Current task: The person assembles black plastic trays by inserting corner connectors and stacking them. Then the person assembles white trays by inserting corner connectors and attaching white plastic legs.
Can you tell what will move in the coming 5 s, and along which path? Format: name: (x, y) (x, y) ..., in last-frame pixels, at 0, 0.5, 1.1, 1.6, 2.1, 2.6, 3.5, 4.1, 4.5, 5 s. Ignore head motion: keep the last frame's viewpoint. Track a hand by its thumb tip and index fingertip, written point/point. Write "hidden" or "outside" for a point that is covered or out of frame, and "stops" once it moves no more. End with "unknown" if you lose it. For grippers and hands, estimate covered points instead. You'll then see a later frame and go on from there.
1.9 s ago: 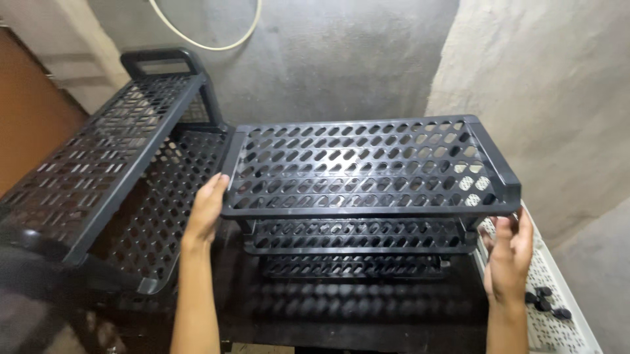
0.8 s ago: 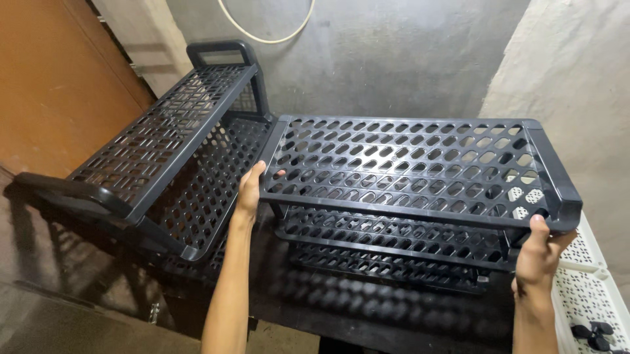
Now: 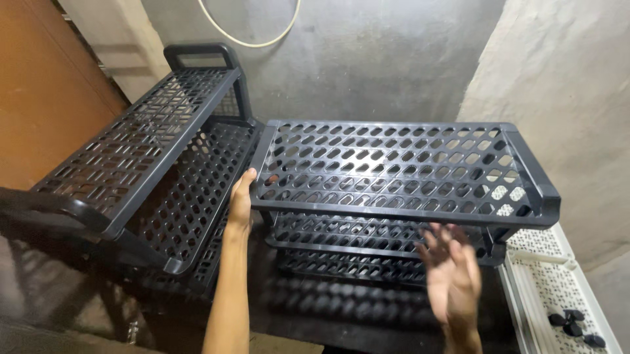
black three-tier rack with oval holes: (392, 187) (390, 184) (329, 194) (266, 207) (239, 197) (237, 181) (244, 173) (247, 171) (249, 176) (245, 169)
left hand: (251, 171)/(265, 170) (249, 173)/(263, 172) (210, 285)/(212, 263) (198, 308)/(184, 290) (215, 282)/(192, 277) (230, 249)/(207, 248) (246, 236)/(215, 232) (286, 284)/(257, 274) (293, 283)/(265, 272) (347, 320)/(343, 298)
right hand: (458, 247)/(457, 233) (426, 220)/(429, 194) (392, 197)/(388, 152) (328, 178)/(314, 156) (295, 160)/(281, 143) (293, 146)/(281, 133) (293, 136)/(284, 131) (294, 292)/(297, 269) (294, 302)/(302, 279) (410, 304)/(407, 292)

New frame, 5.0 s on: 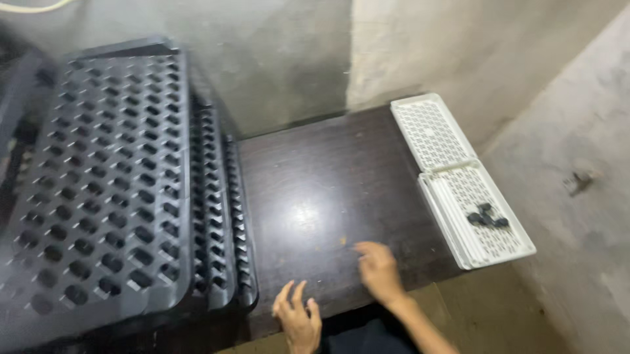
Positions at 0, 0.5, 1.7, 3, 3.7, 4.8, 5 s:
white perforated tray: (431, 132) (431, 132) (382, 121) (337, 227) (331, 229) (316, 228) (312, 226)
black caster wheel: (474, 218) (474, 218) (474, 218) (474, 218) (474, 218) (474, 199) (407, 230)
black caster wheel: (484, 208) (484, 208) (484, 208) (484, 208) (484, 208) (486, 195) (414, 224)
left hand: (309, 300)/(297, 283) (324, 290)/(319, 274) (321, 289)/(318, 273) (291, 258)/(294, 246) (287, 263)/(290, 250) (277, 265)/(279, 253) (276, 265)/(277, 254)
right hand: (363, 259)/(358, 249) (420, 190)/(424, 177) (394, 161)/(391, 146) (347, 350)/(344, 337) (415, 256)/(415, 253) (464, 206)/(466, 195) (403, 229)/(404, 218)

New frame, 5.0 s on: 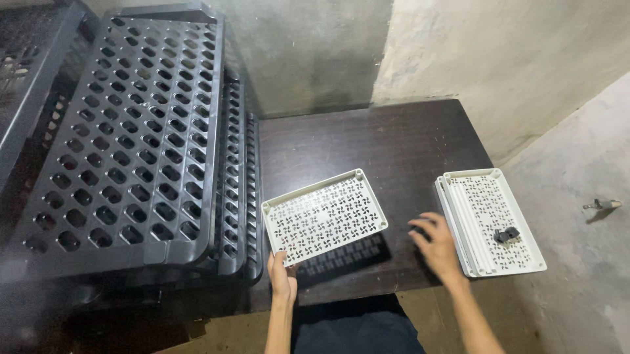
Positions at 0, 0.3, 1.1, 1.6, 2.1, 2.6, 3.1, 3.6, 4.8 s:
white perforated tray: (324, 217) (323, 219) (348, 249) (350, 256) (330, 236) (331, 244) (332, 243) (335, 248) (345, 253)
black caster wheel: (501, 237) (501, 237) (501, 237) (501, 237) (507, 240) (494, 233) (455, 229) (404, 218) (411, 221)
black caster wheel: (419, 234) (403, 237) hidden hidden (409, 238) stops
black caster wheel: (427, 229) (411, 231) hidden hidden (419, 233) stops
black caster wheel: (512, 233) (512, 233) (512, 233) (512, 233) (519, 236) (507, 230) (463, 224) (410, 211) (407, 209)
left hand: (283, 252)/(285, 240) (282, 254)/(284, 242) (274, 255)/(292, 241) (283, 261)/(296, 244) (280, 269)/(286, 252) (282, 272)/(287, 252) (285, 272)/(289, 252) (286, 275)/(288, 255) (293, 260)/(276, 234)
right hand: (416, 233)/(418, 222) (396, 240)/(397, 230) (403, 249)/(399, 241) (398, 261)/(398, 242) (497, 244)/(503, 233) (488, 234)/(488, 224) (449, 227)/(451, 222) (400, 220)/(400, 214) (418, 221)/(419, 212)

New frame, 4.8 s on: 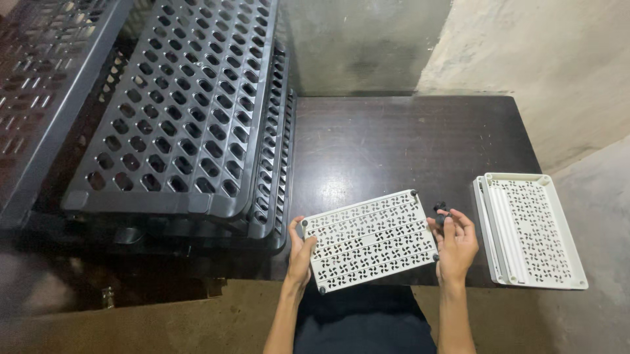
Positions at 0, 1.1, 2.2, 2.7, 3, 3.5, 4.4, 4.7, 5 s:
white perforated tray: (369, 241) (373, 236) (391, 244) (389, 241) (369, 236) (363, 223) (362, 216) (363, 211) (360, 210)
black caster wheel: (442, 218) (325, 219) (323, 232) (320, 216) (311, 215) (306, 205) (300, 203) stops
black caster wheel: (436, 236) (436, 236) hidden hidden hidden (431, 241) (441, 254) (430, 255) (390, 261)
left hand: (316, 239)/(302, 212) (328, 233)/(322, 211) (324, 230)/(332, 218) (320, 224)/(328, 215) (307, 216)/(314, 212) (316, 230)/(314, 215) (312, 225)/(312, 214) stops
right hand: (450, 220)/(452, 211) (329, 226)/(334, 208) (321, 246)/(317, 209) (322, 243)/(324, 207) (415, 222)/(433, 205) (422, 237)/(424, 222) (434, 250)/(436, 241) (423, 255)/(426, 244) (393, 256)/(393, 251)

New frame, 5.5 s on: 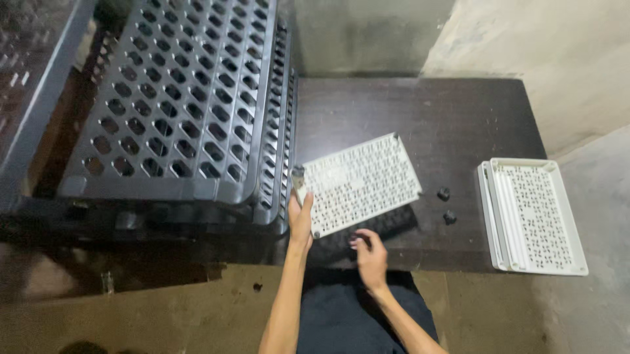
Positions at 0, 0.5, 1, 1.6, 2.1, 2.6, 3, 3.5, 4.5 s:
white perforated tray: (358, 185) (346, 194) (348, 196) (347, 195) (350, 199) (352, 201) (351, 203) (355, 207) (358, 209)
black caster wheel: (298, 172) (289, 179) (290, 180) (289, 179) (292, 180) (295, 180) (294, 181) (298, 184) (303, 186)
black caster wheel: (450, 217) (450, 217) (442, 221) (423, 205) (418, 211) (419, 214) (419, 216) (422, 222) (426, 227)
black caster wheel: (444, 195) (444, 195) (444, 195) (444, 195) (444, 195) (444, 195) (444, 195) (443, 188) (430, 165)
left hand: (310, 194)/(307, 182) (300, 201)/(301, 191) (301, 200)/(302, 191) (300, 200)/(300, 189) (302, 202)/(303, 190) (304, 202)/(305, 191) (304, 204)/(306, 192) (306, 206)/(308, 195) (311, 207)/(312, 196)
right hand: (360, 237)/(359, 229) (442, 225)/(451, 214) (436, 220)/(438, 209) (417, 211)/(426, 196) (424, 203)/(418, 195) (421, 202)/(407, 194) (430, 199)/(415, 193) (432, 192)/(435, 179) (418, 174)/(422, 159)

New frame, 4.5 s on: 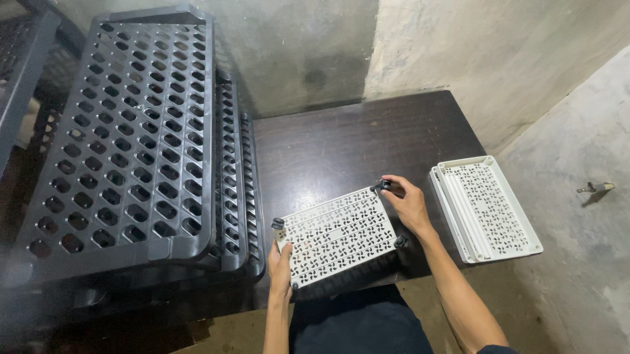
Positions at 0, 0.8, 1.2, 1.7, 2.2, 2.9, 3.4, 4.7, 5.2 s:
white perforated tray: (336, 236) (338, 236) (342, 241) (343, 242) (344, 238) (346, 238) (344, 238) (353, 232) (351, 234)
black caster wheel: (278, 224) (279, 223) (283, 225) (284, 224) (288, 219) (298, 218) (295, 218) hidden hidden
black caster wheel: (401, 242) (401, 244) (408, 257) (409, 261) hidden hidden (402, 260) hidden hidden
black caster wheel: (384, 185) (381, 189) (383, 191) (386, 193) (389, 196) (392, 201) (389, 202) hidden hidden
left hand: (290, 244)/(290, 233) (290, 244)/(290, 232) (294, 245)/(293, 230) (295, 244)/(294, 230) (296, 241)/(288, 232) (302, 251)/(293, 228) (300, 250)/(290, 232) stops
right hand: (383, 192)/(383, 177) (377, 193)/(374, 180) (380, 182)/(370, 182) (378, 191)/(369, 198) (389, 228)/(388, 213) (390, 232)/(391, 218) (400, 227)/(401, 223) (402, 230)/(402, 209) (398, 230)/(398, 211)

